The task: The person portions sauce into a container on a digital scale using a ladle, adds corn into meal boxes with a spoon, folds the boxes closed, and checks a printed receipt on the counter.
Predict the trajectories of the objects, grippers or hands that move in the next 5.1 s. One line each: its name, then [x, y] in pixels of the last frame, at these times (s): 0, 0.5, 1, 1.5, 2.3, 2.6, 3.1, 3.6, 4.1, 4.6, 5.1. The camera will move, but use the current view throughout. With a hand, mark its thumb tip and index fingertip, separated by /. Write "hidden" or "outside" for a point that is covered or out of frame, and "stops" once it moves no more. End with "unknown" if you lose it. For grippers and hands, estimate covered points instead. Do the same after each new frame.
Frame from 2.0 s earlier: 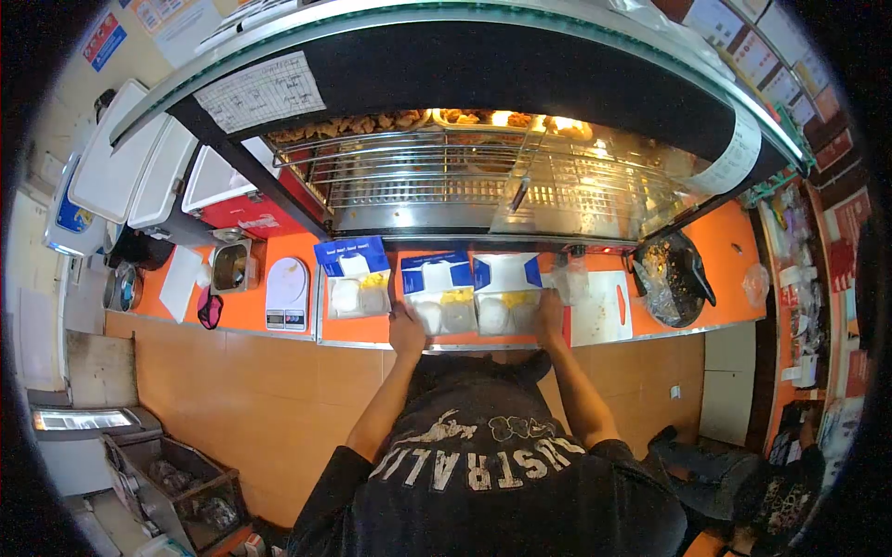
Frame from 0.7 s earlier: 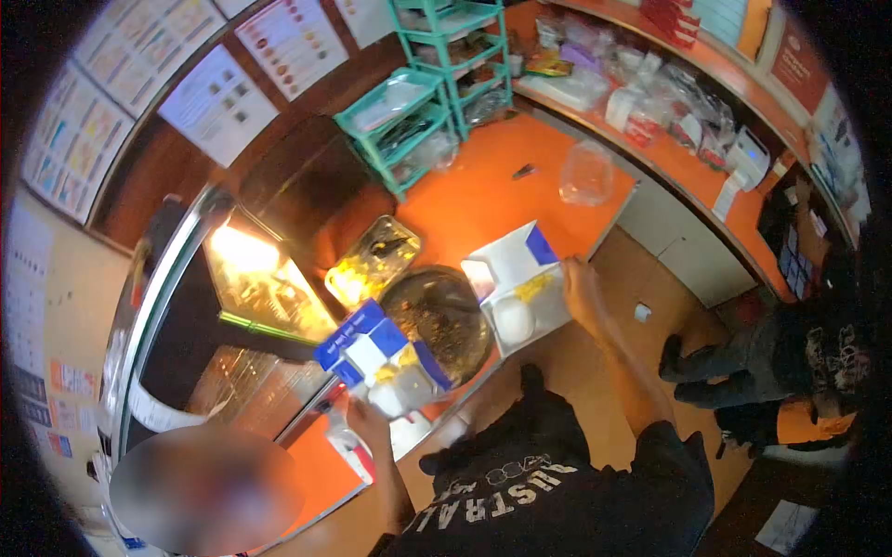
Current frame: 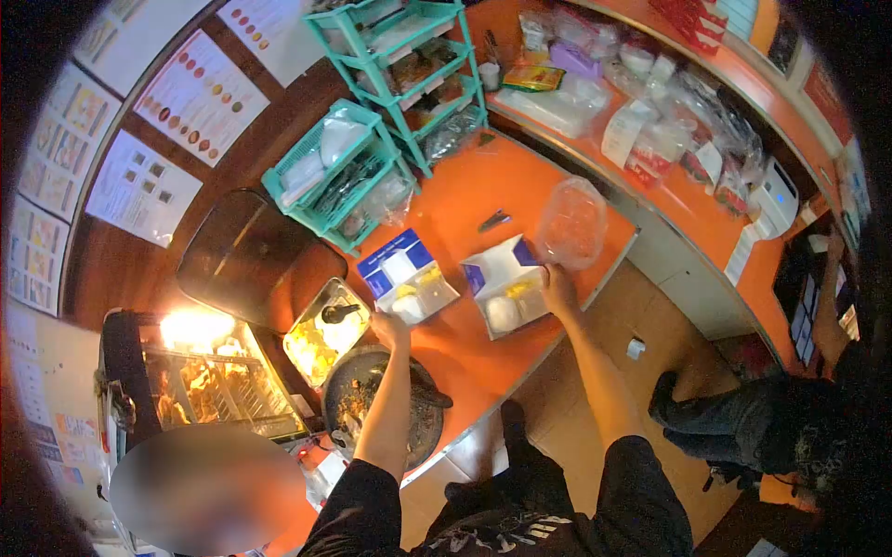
blue and white meal box: [246, 532] [246, 532] [246, 532] [261, 518] [268, 525] [286, 535] [338, 556] [479, 502] [550, 384] [519, 318] [503, 276]
long printed paper receipt: [148, 506] [148, 506] [148, 506] [148, 506] [148, 506] [148, 506] [148, 506] [153, 505] [325, 480] [348, 390] [355, 321]
left hand: [387, 309]/[387, 313] [383, 304]/[393, 316] [278, 533]/[280, 529] [250, 523]/[250, 521] [255, 534]/[262, 535] [268, 539]/[275, 541] [291, 553]/[314, 547] [141, 495]/[140, 492] [309, 476]/[305, 448] [327, 388]/[324, 351] [330, 325]/[326, 299]
right hand: [541, 269]/[544, 266] [514, 440]/[521, 435] [468, 518]/[476, 515] [315, 549]/[322, 542] [313, 555]/[314, 547] [301, 540]/[303, 529] outside/[367, 556] [523, 521]/[505, 501] [576, 383]/[557, 379] [552, 301]/[539, 304] [536, 260]/[528, 266]

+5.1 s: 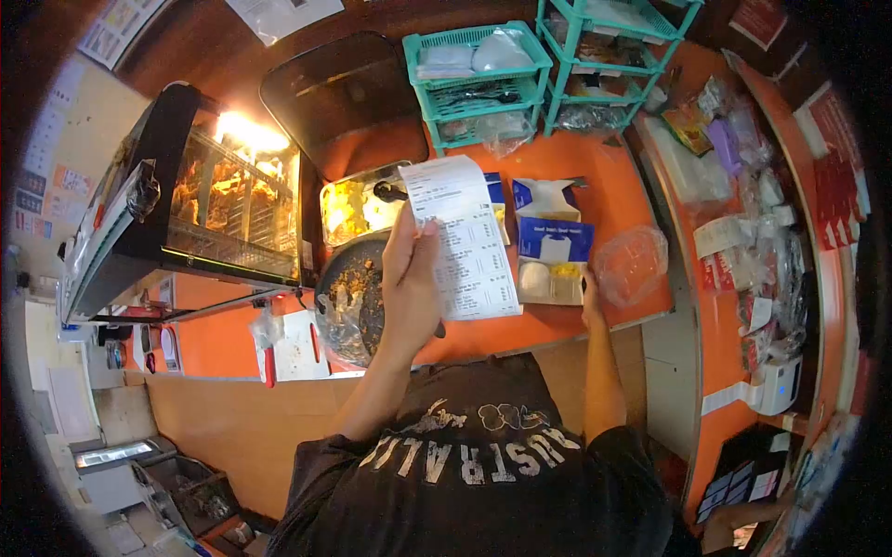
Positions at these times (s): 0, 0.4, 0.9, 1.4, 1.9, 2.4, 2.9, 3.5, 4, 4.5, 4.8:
long printed paper receipt: [463, 240] [466, 237] [491, 192] [510, 165] [528, 167] [536, 164] [537, 170] [519, 185] [500, 207] [490, 221] [509, 233]
small clear sauce packet: hidden hidden hidden hidden hidden hidden hidden [624, 134] [561, 236] hidden hidden
small clear sauce packet: hidden hidden hidden hidden hidden hidden hidden hidden hidden [538, 195] [571, 160]
left hand: [436, 227]/[441, 198] [435, 221]/[434, 194] [462, 175]/[455, 156] [504, 167]/[500, 161] [516, 170]/[511, 169] [524, 171]/[522, 172] [526, 174]/[524, 177] [509, 185]/[508, 185] [493, 202]/[495, 201] [497, 226]/[501, 227] [513, 249]/[513, 238]
right hand: [588, 272]/[577, 270] [564, 279]/[562, 278] [547, 250]/[521, 254] [612, 145]/[607, 143] [620, 133]/[624, 132] [594, 124]/[596, 119] [596, 116]/[599, 116] [630, 122]/[625, 124] [565, 232]/[562, 233] [549, 210]/[544, 205] [567, 166]/[559, 156]

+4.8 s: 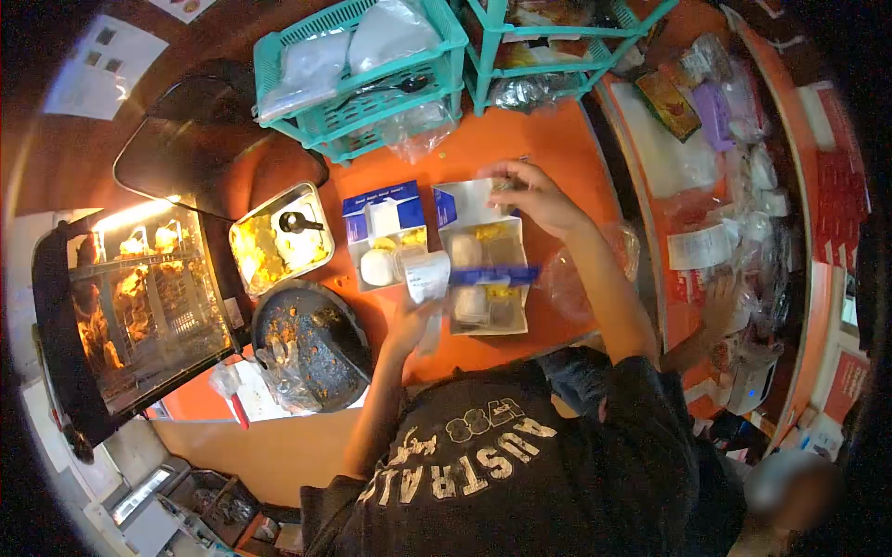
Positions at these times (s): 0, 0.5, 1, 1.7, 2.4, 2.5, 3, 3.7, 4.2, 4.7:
long printed paper receipt: [426, 287] [426, 291] [427, 291] [419, 275] [425, 274] [423, 274] [400, 282] [356, 374] [357, 379] [389, 371]
small clear sauce packet: [502, 188] [476, 244] [463, 247] hidden hidden hidden hidden hidden hidden hidden
small clear sauce packet: hidden hidden hidden hidden hidden [569, 91] [586, 144] [356, 256] hidden hidden
left hand: [436, 299]/[436, 282] [432, 309]/[441, 295] [435, 312]/[445, 297] [428, 293]/[431, 286] [439, 274]/[437, 268] [438, 273]/[436, 267] [412, 291]/[411, 286] [319, 352]/[345, 331] [305, 348]/[339, 322] [342, 336]/[364, 324]
right hand: [496, 199]/[485, 183] [472, 259]/[470, 250] [472, 245]/[468, 242] [561, 79]/[560, 77] [557, 84]/[559, 83] [561, 90]/[566, 90] [605, 156]/[595, 145] [362, 248]/[341, 240] [370, 253]/[372, 250] [418, 323]/[408, 314]

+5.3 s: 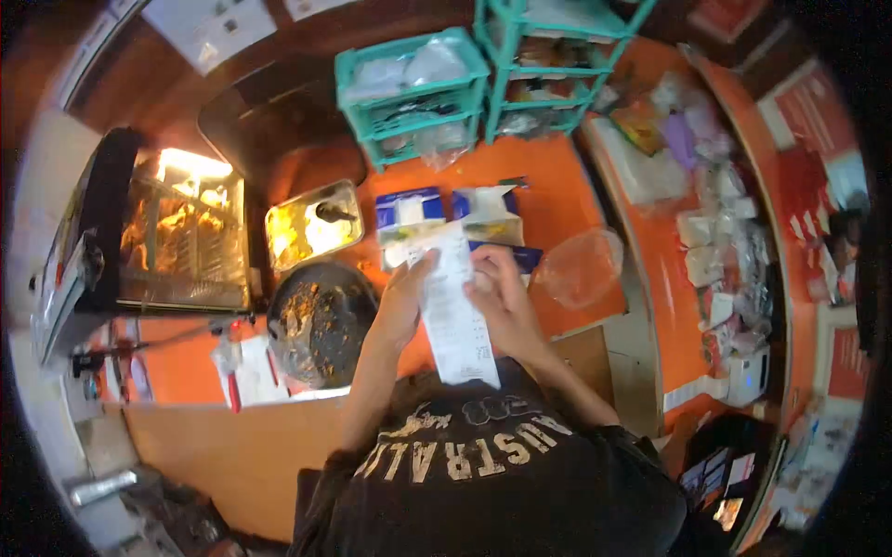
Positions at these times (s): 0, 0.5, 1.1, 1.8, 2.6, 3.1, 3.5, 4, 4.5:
blue and white meal box: [513, 267] [513, 267] [513, 267] [509, 274] [498, 272] [489, 282] [495, 280] [490, 273] [487, 276]
long printed paper receipt: [453, 304] [575, 255] [654, 307] [649, 302] [662, 299] stops
left hand: [426, 256]/[438, 253] [468, 279]/[474, 254] [460, 275]/[456, 261] [492, 261]/[475, 237] [487, 261]/[460, 239] [445, 281]/[449, 294] [437, 261]/[448, 278] [452, 255]/[448, 271] [454, 251]/[452, 264]
right hand: [469, 285]/[473, 259] [593, 265]/[599, 238] [669, 313]/[687, 315] [676, 284]/[689, 278] [516, 267]/[543, 231] [536, 281]/[536, 261] [536, 279]/[538, 264] [492, 307]/[495, 303] [491, 304]/[498, 302]

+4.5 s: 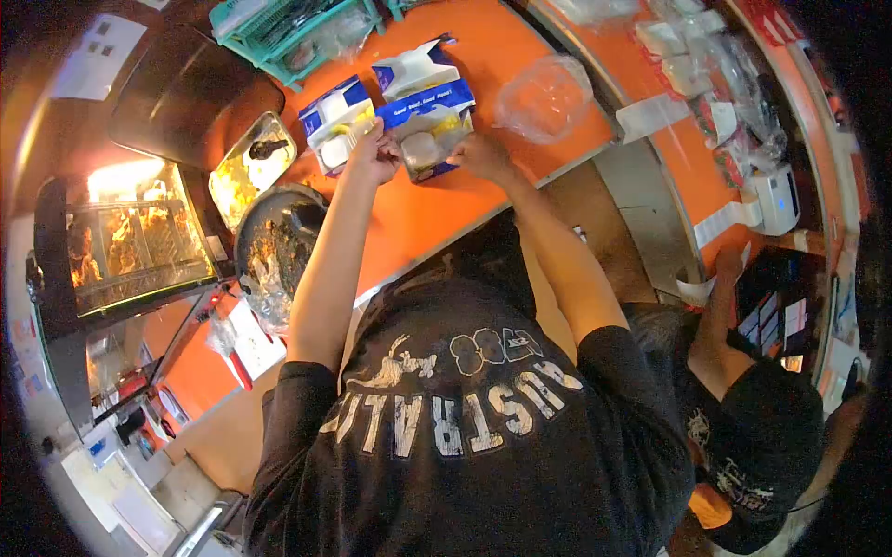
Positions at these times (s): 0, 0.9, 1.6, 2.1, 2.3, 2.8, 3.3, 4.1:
blue and white meal box: [431, 132] [442, 143] [433, 131] [436, 144] [434, 165] [432, 186] stops
left hand: [379, 116]/[383, 130] [392, 158]/[395, 174] [375, 128]/[382, 141] [375, 140]/[379, 120] [391, 157]/[399, 143] [398, 185]/[412, 164] [400, 190]/[424, 161] [416, 183]/[435, 163]
right hand: [450, 163]/[458, 160] [502, 113]/[486, 130] [445, 128]/[448, 97] [465, 131]/[464, 125] [459, 148]/[460, 146] [455, 163]/[443, 156] [479, 168]/[455, 156] [478, 186]/[450, 160]

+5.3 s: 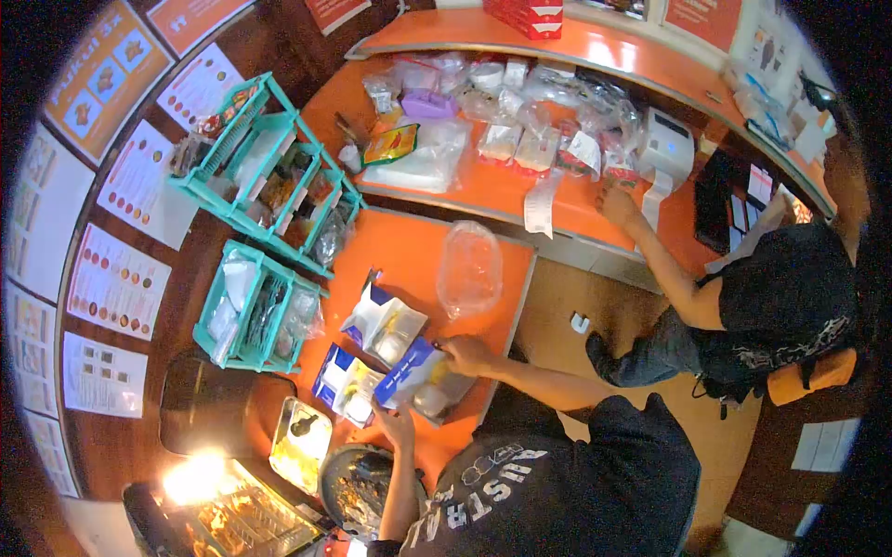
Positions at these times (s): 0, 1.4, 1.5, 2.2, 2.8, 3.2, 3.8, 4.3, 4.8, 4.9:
left hand: [402, 398]/[380, 388] [399, 417]/[413, 425] [405, 419]/[419, 426] [427, 427]/[442, 423] [426, 425]/[436, 417] [435, 419]/[415, 415] [442, 398]/[413, 380] [442, 393]/[413, 374] [445, 394]/[417, 369] [445, 394]/[418, 369]
right hand: [443, 362]/[440, 347] [446, 364]/[427, 381] [433, 379]/[419, 390] [448, 351]/[442, 358] [456, 364]/[461, 367] [456, 361]/[459, 368] [449, 377]/[448, 358] [448, 379]/[449, 356] [449, 379]/[446, 364] [449, 382]/[444, 369]

